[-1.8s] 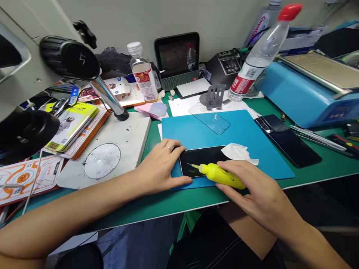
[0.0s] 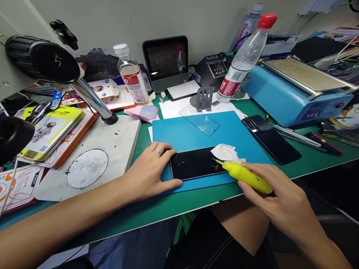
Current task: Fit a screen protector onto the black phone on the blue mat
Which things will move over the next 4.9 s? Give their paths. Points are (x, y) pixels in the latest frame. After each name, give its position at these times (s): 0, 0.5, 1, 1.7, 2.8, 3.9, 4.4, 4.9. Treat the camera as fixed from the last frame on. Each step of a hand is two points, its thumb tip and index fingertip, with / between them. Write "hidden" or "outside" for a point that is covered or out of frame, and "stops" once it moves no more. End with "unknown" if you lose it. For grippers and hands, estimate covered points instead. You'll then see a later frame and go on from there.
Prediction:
yellow squeeze bottle with needle tip: (247, 177) (247, 177) (247, 177) (250, 173) (320, 136) stops
white cleaning wipe: (226, 153) (226, 153) (226, 153) (226, 153) (226, 153) (244, 152) (252, 156) (269, 140)
right hand: (242, 181)/(240, 164) (241, 181)/(238, 163) (241, 181)/(237, 163) (245, 177)/(247, 162) (292, 135)/(324, 134) (253, 149)/(248, 152) (252, 154)/(254, 147) (279, 145)/(273, 141)

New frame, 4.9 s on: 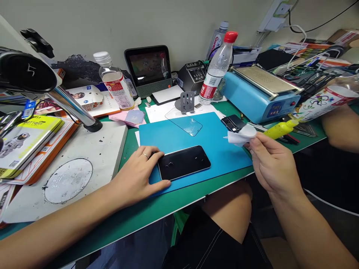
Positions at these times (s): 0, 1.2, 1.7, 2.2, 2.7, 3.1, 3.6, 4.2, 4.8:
white cleaning wipe: (241, 135) (206, 131) (207, 158) (204, 165) (204, 165) (195, 156) (198, 161) (194, 157) (200, 156)
right hand: (247, 138)/(243, 135) (206, 134)/(208, 136) (213, 163)/(206, 160) (210, 177)/(205, 164) (209, 185)/(206, 165) (189, 186)/(189, 155) (194, 188)/(193, 159) (196, 175)/(192, 156) (201, 148)/(205, 150)

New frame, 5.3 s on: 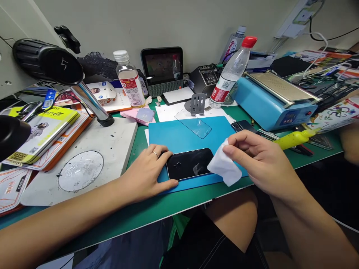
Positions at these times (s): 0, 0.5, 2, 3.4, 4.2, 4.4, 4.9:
white cleaning wipe: (225, 164) (209, 162) (211, 157) (178, 161) (194, 155) (184, 157) (209, 161)
left hand: (178, 179)/(173, 156) (178, 180)/(172, 156) (178, 180)/(173, 156) (165, 167)/(174, 141) (168, 178)/(179, 150) (166, 177)/(178, 150) (165, 177)/(176, 149)
right hand: (220, 144)/(224, 149) (213, 169)/(211, 152) (196, 194)/(204, 155) (144, 221)/(162, 162) (161, 186)/(181, 150) (146, 204)/(167, 157) (188, 194)/(201, 157)

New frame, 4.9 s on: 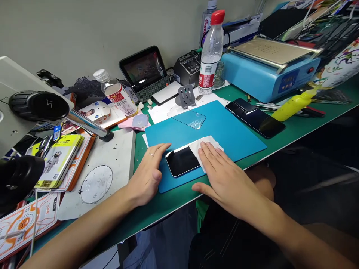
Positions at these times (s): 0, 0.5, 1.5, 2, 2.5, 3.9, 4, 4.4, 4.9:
white cleaning wipe: (205, 149) (190, 155) (208, 152) (201, 156) (180, 165) (184, 163) (181, 163) (205, 153) (196, 152)
left hand: (157, 175)/(170, 146) (156, 173)/(170, 145) (159, 174)/(172, 145) (158, 173)/(172, 146) (159, 172)/(172, 147) (156, 173)/(169, 141) (157, 173)/(170, 143) (159, 172)/(171, 144) (154, 169)/(163, 136)
right hand: (189, 185)/(197, 148) (176, 199)/(181, 157) (185, 186)/(197, 150) (191, 196)/(194, 160) (162, 204)/(170, 169) (165, 198)/(173, 166) (165, 202)/(170, 167) (186, 190)/(196, 151) (186, 190)/(187, 155)

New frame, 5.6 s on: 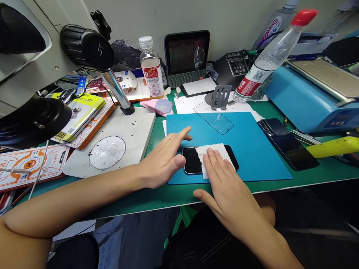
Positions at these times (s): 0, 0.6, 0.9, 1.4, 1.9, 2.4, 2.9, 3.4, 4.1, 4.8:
white cleaning wipe: (213, 157) (203, 157) (205, 157) (199, 152) (195, 156) (199, 156) (204, 163) (191, 161) (195, 157) (240, 169)
left hand: (185, 159)/(195, 127) (186, 155)/(192, 153) (185, 152)/(189, 149) (189, 153)/(191, 133) (190, 157)/(193, 149) (183, 156)/(186, 161) (179, 161)/(188, 158) (180, 148)/(184, 147) (186, 153)/(191, 149) (192, 175)/(196, 150)
right hand: (191, 191)/(201, 156) (205, 143)/(207, 140) (207, 139)/(206, 141) (205, 139)/(205, 144) (205, 151)/(192, 141) (214, 153)/(210, 158) (215, 184)/(204, 164) (168, 202)/(179, 156) (167, 200)/(181, 153) (212, 211)/(228, 165)

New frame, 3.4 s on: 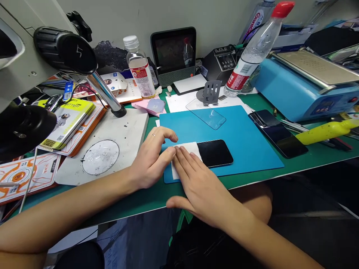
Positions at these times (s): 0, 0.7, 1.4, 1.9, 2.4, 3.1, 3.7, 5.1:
white cleaning wipe: (186, 157) (190, 153) (234, 161) (223, 149) (218, 158) (197, 154) (191, 153) (187, 155)
left hand: (173, 146)/(177, 143) (179, 149)/(184, 145) (188, 171)/(190, 146) (188, 170)/(190, 146) (191, 172)/(188, 138) (183, 152)/(185, 131) (181, 154)/(186, 133) (169, 148)/(182, 127)
right hand: (166, 200)/(174, 153) (164, 198)/(176, 150) (209, 204)/(222, 159) (201, 180)/(211, 142) (192, 203)/(205, 154) (173, 191)/(183, 150) (166, 191)/(176, 149) (158, 193)/(173, 151)

